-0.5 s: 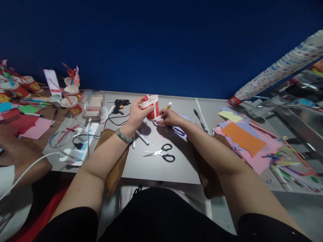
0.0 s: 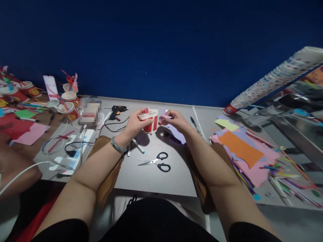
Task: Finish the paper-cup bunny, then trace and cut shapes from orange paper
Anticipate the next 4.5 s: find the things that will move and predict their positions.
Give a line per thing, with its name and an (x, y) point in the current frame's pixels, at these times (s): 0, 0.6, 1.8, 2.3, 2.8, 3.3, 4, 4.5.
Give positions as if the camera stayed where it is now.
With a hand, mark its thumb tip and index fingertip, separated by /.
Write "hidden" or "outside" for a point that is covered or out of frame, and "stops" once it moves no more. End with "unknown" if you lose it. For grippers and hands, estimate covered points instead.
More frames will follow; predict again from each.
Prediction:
red and white paper cup: (150, 121) (159, 139) (160, 144) (161, 145) (158, 141) stops
pink paper bunny head with purple ears: (164, 119) (175, 113) (166, 123) (167, 123) (162, 122) stops
left hand: (154, 120)/(150, 113) (164, 139)/(163, 131) (166, 144)/(168, 136) (168, 130)/(167, 135) (162, 128)/(161, 133) (161, 127)/(161, 130) (160, 126)/(158, 131) (164, 127)/(164, 130)
right hand: (159, 119)/(166, 118) (172, 114)/(177, 115) (165, 127)/(167, 119) (164, 127)/(165, 116) (160, 127)/(173, 97) (159, 124)/(166, 103) (159, 124)/(167, 101) (166, 118)/(174, 95)

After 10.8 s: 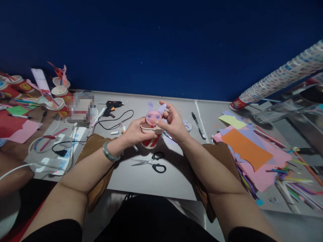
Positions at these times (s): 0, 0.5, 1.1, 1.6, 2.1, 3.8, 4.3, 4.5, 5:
red and white paper cup: (150, 138) (150, 138) (150, 138) (149, 128) (149, 121) (147, 116) (143, 115) (143, 114) (142, 112)
pink paper bunny head with purple ears: (153, 118) (155, 119) (155, 118) (148, 110) (151, 105) (148, 100) (144, 100) (143, 100) (141, 99)
left hand: (158, 135)/(156, 126) (159, 137)/(157, 127) (159, 137)/(156, 127) (156, 130)/(146, 110) (156, 127)/(145, 104) (153, 121)/(151, 111) (148, 121)/(144, 110) unknown
right hand: (151, 122)/(157, 102) (150, 125)/(153, 109) (149, 124)/(159, 108) (157, 124)/(160, 98) (150, 128)/(153, 105) (145, 127)/(149, 118) (157, 127)/(154, 119) (160, 134)/(156, 125) (159, 135)/(157, 131)

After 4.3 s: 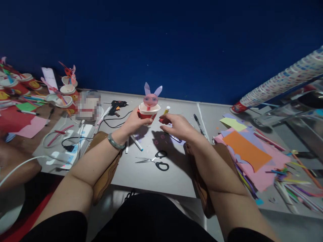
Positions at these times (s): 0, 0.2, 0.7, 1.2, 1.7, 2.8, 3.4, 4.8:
red and white paper cup: (148, 114) (148, 113) (148, 111) (160, 128) (162, 130) (146, 110) (144, 109) (146, 113)
pink paper bunny head with purple ears: (150, 100) (150, 100) (148, 99) (169, 122) (171, 125) (142, 91) (142, 92) (147, 102)
right hand: (162, 126)/(158, 119) (163, 133)/(160, 125) (163, 134)/(161, 131) (167, 129)/(168, 118) (164, 128)/(162, 125) (169, 137)/(170, 138) (174, 138)/(174, 136) (172, 139)/(170, 136)

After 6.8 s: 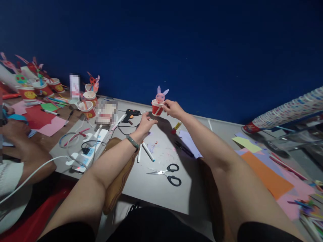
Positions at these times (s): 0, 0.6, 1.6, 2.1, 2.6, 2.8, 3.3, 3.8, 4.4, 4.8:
red and white paper cup: (157, 108) (158, 105) (157, 111) (164, 126) (163, 124) (162, 125) (163, 126) (168, 129) (167, 129) (171, 132)
pink paper bunny head with purple ears: (160, 97) (159, 94) (159, 99) (166, 110) (164, 111) (164, 112) (165, 113) (170, 115) (170, 114) (174, 117)
small black thread snips: (185, 149) (185, 149) (185, 149) (185, 149) (180, 145) (180, 144) (177, 144) (175, 145) stops
left hand: (158, 121)/(150, 112) (158, 120)/(151, 112) (157, 113)/(149, 110) (170, 129)/(170, 123) (168, 122)/(166, 123) (168, 121)/(165, 124) (169, 122)/(166, 126) (175, 128)/(171, 130) (175, 127)/(172, 129) (180, 130)/(176, 132)
right hand: (163, 107)/(162, 107) (162, 106)/(162, 101) (160, 109)/(164, 110) (173, 120)/(172, 116) (187, 152)/(186, 147) (188, 150)/(185, 145) (178, 143)/(181, 152) (174, 143)/(176, 152) stops

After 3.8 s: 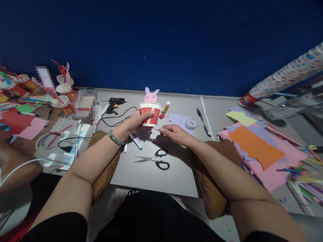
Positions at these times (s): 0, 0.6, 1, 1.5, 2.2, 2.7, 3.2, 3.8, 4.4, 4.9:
pink paper bunny head with purple ears: (150, 97) (150, 97) (153, 99) (153, 99) (151, 97) (147, 95) (147, 103) (152, 107) (151, 109) (151, 110)
small black thread snips: (159, 130) (159, 129) (158, 130) (157, 130) (158, 129) (159, 132) (167, 128) (168, 129) (163, 127) hidden
left hand: (157, 112)/(155, 115) (156, 110)/(155, 113) (160, 114)/(159, 116) (161, 114)/(161, 115) (159, 113)/(160, 115) (155, 114)/(153, 108) (155, 122)/(151, 112) (156, 125)/(154, 113) (154, 126)/(152, 112) (144, 129)/(145, 115)
right hand: (157, 129)/(162, 137) (157, 127)/(163, 136) (155, 129)/(162, 138) (155, 130)/(161, 137) (155, 128)/(162, 137) (160, 132)/(166, 135) (173, 130)/(173, 128) (173, 130)/(174, 127) (162, 132)/(162, 132) (163, 132)/(161, 132)

